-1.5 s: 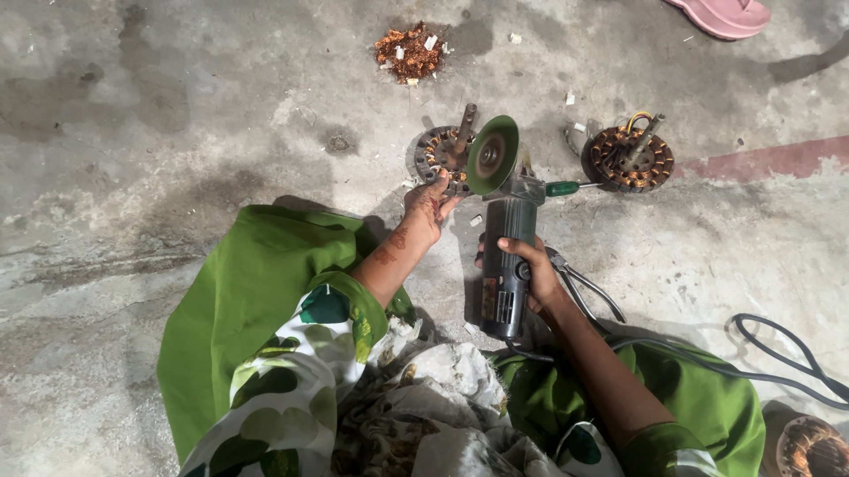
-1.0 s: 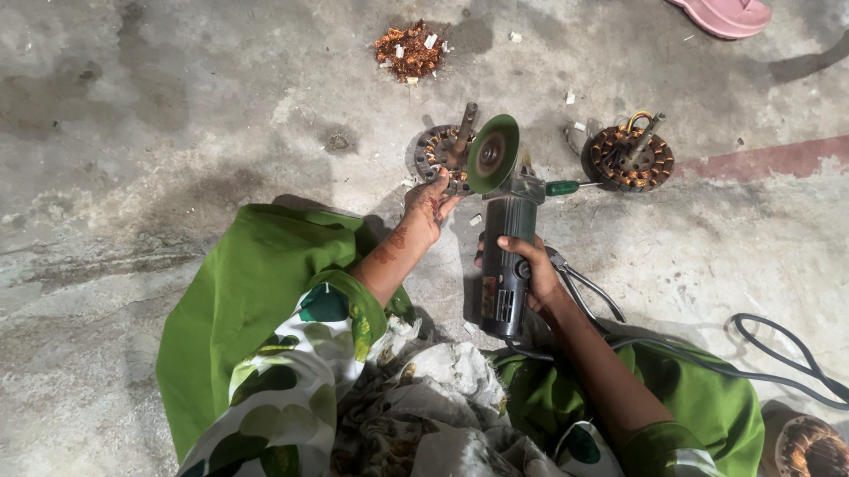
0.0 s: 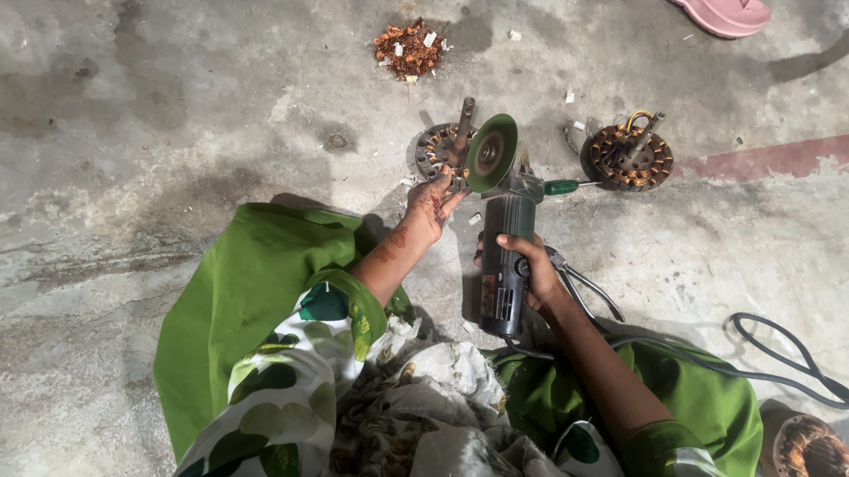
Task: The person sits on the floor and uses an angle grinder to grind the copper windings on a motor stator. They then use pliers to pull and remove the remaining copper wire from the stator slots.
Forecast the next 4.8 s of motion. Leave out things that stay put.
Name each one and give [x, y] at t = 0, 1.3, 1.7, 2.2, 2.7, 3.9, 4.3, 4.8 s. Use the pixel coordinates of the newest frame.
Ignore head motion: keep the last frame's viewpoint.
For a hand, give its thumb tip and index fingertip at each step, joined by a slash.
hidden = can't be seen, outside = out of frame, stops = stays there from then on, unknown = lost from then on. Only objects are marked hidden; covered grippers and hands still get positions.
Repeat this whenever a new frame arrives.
angle grinder with green disc: [509, 223] [570, 227] [618, 211] [656, 205] [696, 217] [773, 252] [763, 277] [741, 273]
left hand: [448, 167]/[452, 177] [436, 178]/[429, 183] [516, 234]/[508, 216] [544, 299]/[557, 237] [557, 301]/[598, 248] [698, 277]/[686, 248] [690, 282]/[689, 254] [681, 281]/[662, 252]
right hand: [502, 239]/[492, 228] [577, 240]/[539, 229] [617, 221]/[572, 204] [652, 213]/[600, 190] [682, 221]/[621, 195] [777, 250]/[740, 218] [752, 274]/[727, 240] [728, 262]/[703, 239]

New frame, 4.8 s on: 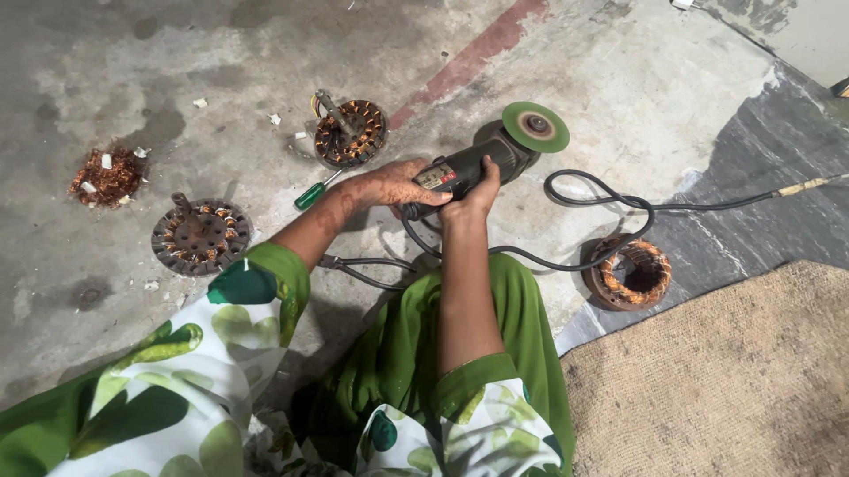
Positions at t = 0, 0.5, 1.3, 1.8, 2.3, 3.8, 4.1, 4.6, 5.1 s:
angle grinder with green disc: [483, 160] [479, 166] [462, 177] stops
grey motor stator with shaft and copper windings: [200, 237] [200, 237] [200, 237] [234, 228] [240, 222] [179, 242] stops
left hand: [446, 199]/[436, 182] [429, 211]/[431, 187] [227, 244]/[223, 226] [214, 258]/[194, 257] [225, 261]/[211, 262] [266, 364]/[284, 340] [42, 376]/[26, 364] [67, 409]/[51, 390] [220, 456]/outside
right hand: [490, 153]/[466, 147] [463, 169]/[469, 181] [362, 232]/[372, 217] [393, 271]/[392, 240] [337, 352]/[336, 348] [342, 423]/[345, 381] [472, 246]/[487, 216] [458, 269]/[453, 257] [279, 470]/[244, 430]

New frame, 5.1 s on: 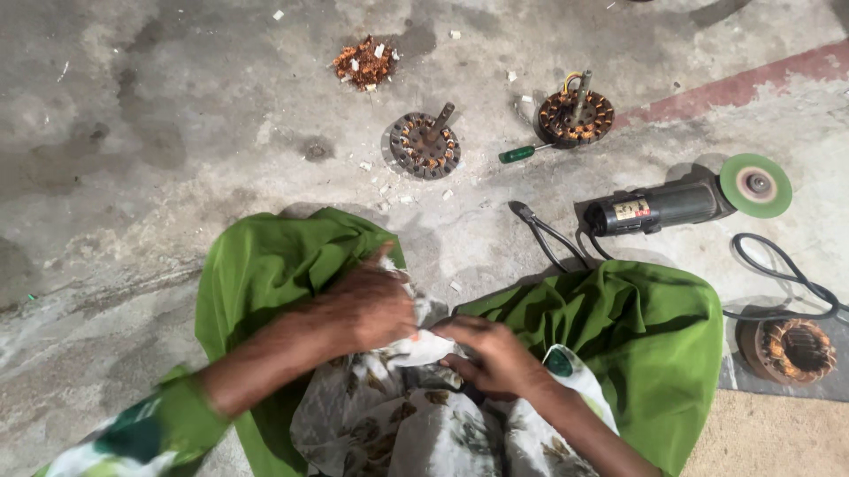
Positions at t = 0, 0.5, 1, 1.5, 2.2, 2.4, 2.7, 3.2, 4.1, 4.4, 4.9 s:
grey motor stator with shaft and copper windings: [424, 146] [424, 146] [423, 157] [426, 159] [425, 163] stops
metal pliers: [543, 232] [543, 232] [532, 234] [516, 216] [458, 200] [447, 202] [446, 204] [448, 204] stops
left hand: [409, 329]/[390, 342] [399, 162]/[388, 138] [409, 169]/[401, 169] [411, 169]/[410, 172] [412, 182]/[416, 187] [421, 185]/[426, 188] [421, 185]/[426, 190] [425, 188]/[428, 191] [421, 184]/[425, 189] stops
right hand: [439, 363]/[424, 319] [442, 268]/[443, 259] [537, 264]/[553, 239] [513, 233]/[521, 218] [470, 227]/[456, 207] [462, 227]/[441, 210] [463, 230]/[443, 216] [464, 231]/[446, 218] [468, 230]/[445, 214] [462, 222]/[437, 211] [469, 220]/[451, 209]

